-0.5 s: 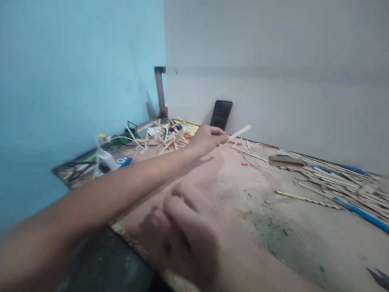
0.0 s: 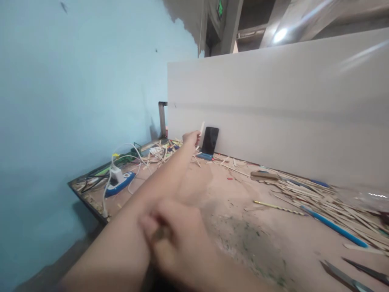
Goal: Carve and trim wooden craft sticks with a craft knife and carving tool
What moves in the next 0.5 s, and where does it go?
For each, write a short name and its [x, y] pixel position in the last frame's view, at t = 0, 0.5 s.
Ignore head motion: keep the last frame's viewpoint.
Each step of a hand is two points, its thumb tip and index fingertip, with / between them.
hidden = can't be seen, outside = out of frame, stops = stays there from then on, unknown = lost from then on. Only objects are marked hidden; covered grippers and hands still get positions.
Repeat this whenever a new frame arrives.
wooden-handled carving tool: [159, 234] [189, 235]
right hand: [127, 229]/[141, 242] [168, 225]/[178, 234]

